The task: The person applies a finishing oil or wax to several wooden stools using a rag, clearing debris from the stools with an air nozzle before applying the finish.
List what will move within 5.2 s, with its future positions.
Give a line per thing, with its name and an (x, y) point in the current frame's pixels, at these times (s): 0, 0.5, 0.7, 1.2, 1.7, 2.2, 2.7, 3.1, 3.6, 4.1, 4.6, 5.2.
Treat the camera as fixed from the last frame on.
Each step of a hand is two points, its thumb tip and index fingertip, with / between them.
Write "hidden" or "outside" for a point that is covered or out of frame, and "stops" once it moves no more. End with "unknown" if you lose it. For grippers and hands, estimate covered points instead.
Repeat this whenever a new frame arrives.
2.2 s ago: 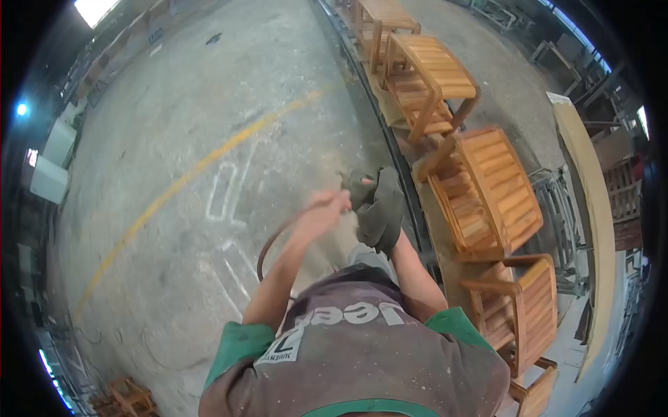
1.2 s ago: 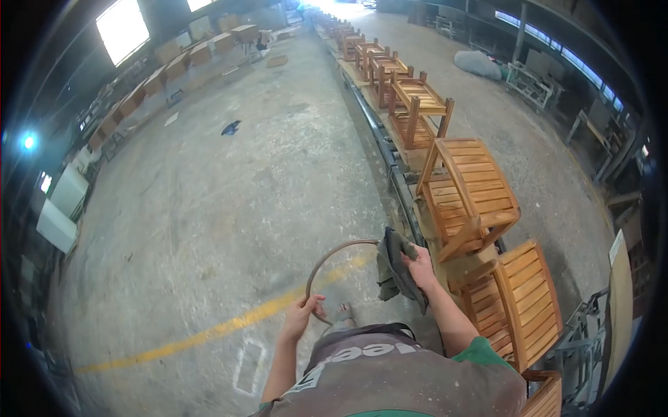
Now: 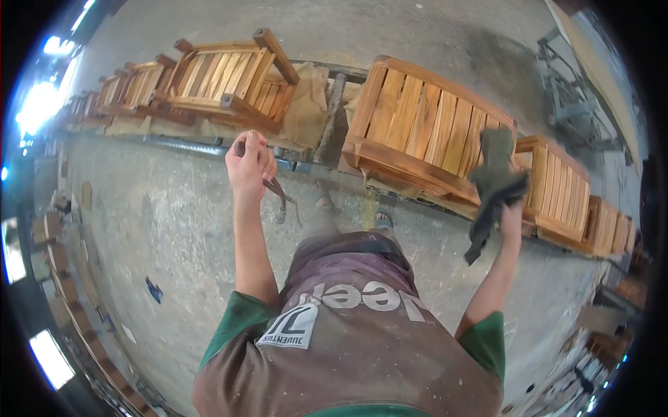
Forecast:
dark green rag: (494, 188) (373, 140) (482, 188) (431, 91) (506, 140) (462, 135) (365, 96) (359, 64) (514, 130) (487, 228) (397, 180) (358, 161)
air hose with metal nozzle: (266, 179) (284, 144) (271, 147) (326, 124) (339, 119) (335, 124) (337, 130) (338, 126) (341, 124) (343, 168) (336, 167) (326, 166)
slatted wooden stool: (428, 130) (428, 130) (428, 130) (428, 130) (425, 145) (421, 158) (406, 135) (414, 133) (428, 141) (422, 157) (409, 170) (417, 174)
left hand: (247, 132)/(261, 144) (298, 124)/(296, 141) (287, 127)/(285, 143) (342, 118)/(340, 129) (349, 107)/(344, 117) (338, 114)/(337, 122) (339, 121)/(339, 123) (341, 115)/(340, 120) (349, 109)/(344, 118) (351, 105)/(341, 113) (353, 102)/(341, 108) (347, 98)/(332, 101)
right hand: (494, 190)/(504, 170) (384, 160)/(392, 140) (485, 185)/(500, 189) (439, 82)/(451, 78) (500, 124)/(494, 125) (448, 127)/(446, 130) (355, 97)/(353, 102) (360, 56)/(354, 60) (510, 119)/(514, 124) (476, 198)/(477, 196) (415, 183)/(417, 182) (350, 165)/(347, 160)

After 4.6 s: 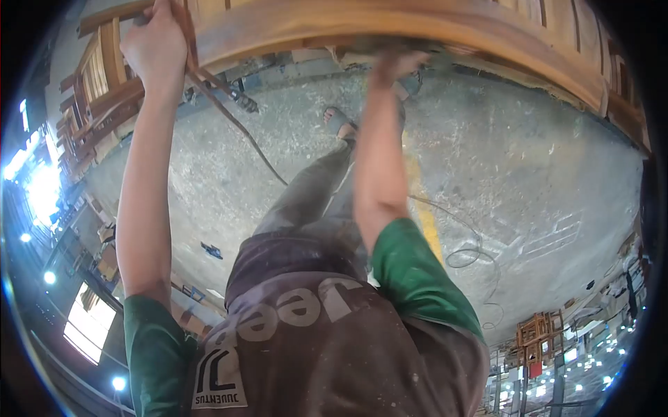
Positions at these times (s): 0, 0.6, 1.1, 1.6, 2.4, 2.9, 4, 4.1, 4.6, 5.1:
dark green rag: (381, 47) (315, 41) (393, 116) hidden (535, 38) hidden outside outside outside hidden
air hose with metal nozzle: (221, 94) (220, 96) (222, 96) outside (253, 69) (212, 9) (213, 79) (214, 93) (211, 82) outside
slatted wooden stool: (376, 26) (397, 27) outside outside outside stops
left hand: outside/(168, 15) outside/(159, 16) outside/(191, 8) outside (219, 22)/(233, 27) outside/(230, 6) (177, 59)/(198, 54) (178, 71)/(200, 67) (187, 23)/(204, 26) outside
right hand: (413, 43)/(419, 41) (304, 52)/(299, 46) (448, 119)/(425, 79) unknown

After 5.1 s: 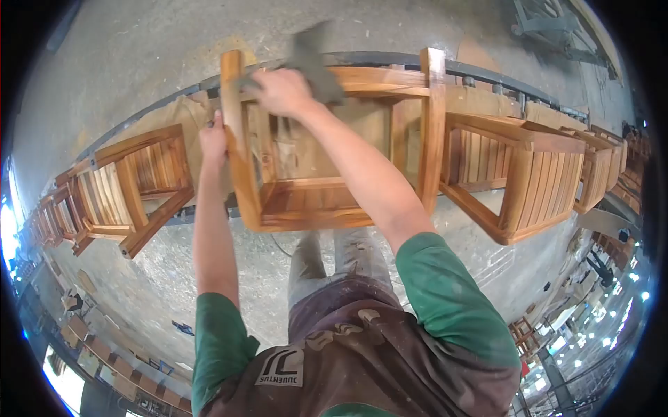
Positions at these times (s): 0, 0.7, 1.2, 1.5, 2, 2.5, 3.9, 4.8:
dark green rag: (311, 69) (470, 116) (449, 202) (383, 253) (267, 357) (247, 376) (194, 267) (209, 170)
air hose with metal nozzle: (211, 125) (176, 151) (248, 234) (229, 259) (218, 318) (204, 342) (182, 267) (169, 191)
slatted wooden stool: (334, 146) (334, 147) (337, 140) (318, 143) stops
left hand: (218, 111)/(226, 119) (188, 136)/(199, 140) (233, 201)/(233, 198) (192, 249)/(205, 242) (191, 326)/(200, 314) (186, 366)/(193, 356) (177, 284)/(180, 277) (163, 202)/(165, 195)
right hand: (268, 84)/(270, 82) (503, 102)/(489, 85) (473, 198)/(467, 179) (416, 241)/(407, 228) (258, 313)/(248, 296) (240, 331)/(236, 318) (204, 212)/(216, 195) (240, 165)/(253, 143)

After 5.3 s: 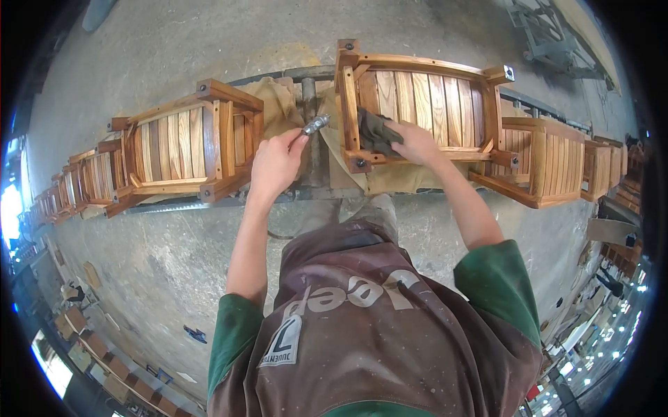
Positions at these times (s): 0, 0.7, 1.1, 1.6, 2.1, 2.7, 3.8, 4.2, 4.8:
dark green rag: (378, 132) (441, 288) hidden hidden hidden hidden hidden hidden hidden
air hose with metal nozzle: (314, 126) (369, 307) (398, 370) (428, 385) outside outside outside outside outside
left hand: (303, 139)/(300, 135) (385, 332)/(375, 320) (411, 374)/(404, 372) (436, 389)/(434, 387) outside outside outside outside outside
right hand: (393, 137)/(388, 116) (350, 287)/(345, 287) (394, 362)/(396, 357) (423, 379)/(426, 374) outside/(419, 414) outside outside outside outside

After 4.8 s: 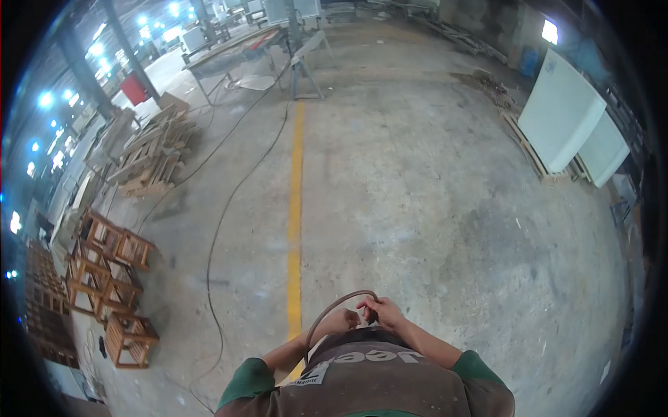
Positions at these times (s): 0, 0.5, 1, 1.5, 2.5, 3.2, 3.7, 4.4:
air hose with metal nozzle: (357, 294) (361, 144) (360, 71) (364, 34) (361, 26) (340, 21) (327, 19) (329, 19)
left hand: (357, 325)/(357, 325) (364, 179)/(367, 183) (354, 61)/(359, 67) (363, 32)/(366, 34) (358, 22)/(358, 24) (340, 16)/(340, 19) (327, 18)/(330, 21) (329, 18)/(330, 19)
right hand: (366, 300)/(358, 309) (368, 142)/(365, 150) (367, 75)/(365, 76) (364, 36)/(363, 34) (366, 27)/(366, 28) (339, 23)/(341, 24) (315, 18)/(317, 18) (282, 5)/(281, 10)

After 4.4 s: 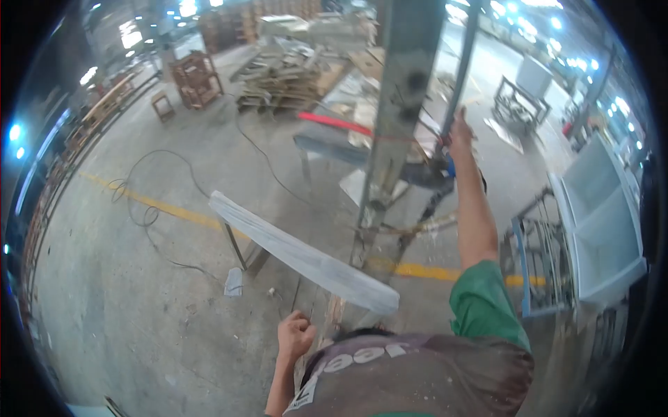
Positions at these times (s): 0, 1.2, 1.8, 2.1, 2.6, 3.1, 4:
air hose with metal nozzle: (305, 325) (320, 329) (190, 328) (165, 299) (121, 241) (107, 198) (84, 151)
left hand: (312, 328)/(307, 331) (318, 333)/(307, 340) (183, 330)/(179, 337) (156, 305)/(158, 315) (115, 247)/(119, 253) (103, 202)/(106, 208) (84, 154)/(87, 154)
right hand: (461, 106)/(443, 119) (328, 295)/(328, 297) (449, 119)/(464, 119) (195, 253)/(194, 256) (153, 215)/(152, 219) (134, 174)/(133, 176) (109, 137)/(109, 139)

